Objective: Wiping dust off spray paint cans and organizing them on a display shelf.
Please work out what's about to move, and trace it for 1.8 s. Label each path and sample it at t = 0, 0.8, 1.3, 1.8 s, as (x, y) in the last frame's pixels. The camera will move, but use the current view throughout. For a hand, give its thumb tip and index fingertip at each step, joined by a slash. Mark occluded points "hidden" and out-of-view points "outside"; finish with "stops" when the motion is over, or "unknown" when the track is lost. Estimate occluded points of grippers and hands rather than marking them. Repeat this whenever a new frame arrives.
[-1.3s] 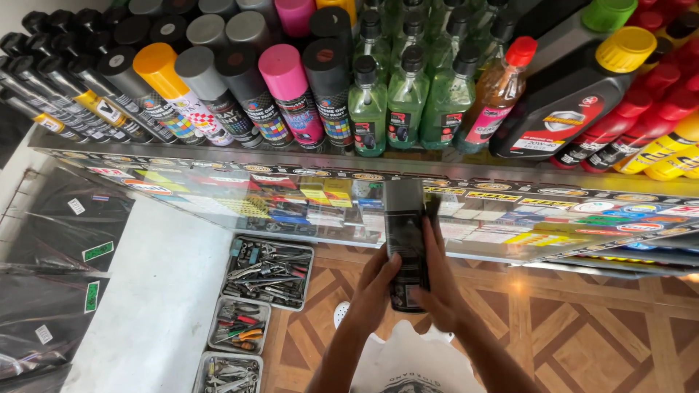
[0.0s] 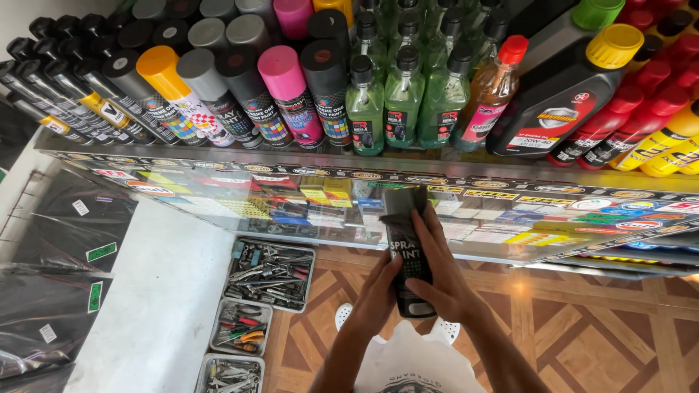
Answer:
black spray paint can with gray cap: (408, 251) (391, 240) (401, 255) (379, 227)
dark wiping cloth: (415, 207) (412, 247) (415, 222) (424, 280)
left hand: (396, 258)/(411, 241) (376, 251)/(395, 235) (395, 250)/(410, 241) (414, 249)/(396, 227)
right hand: (409, 285)/(412, 217) (401, 324)/(396, 254) (405, 290)/(408, 224) (482, 298)/(421, 264)

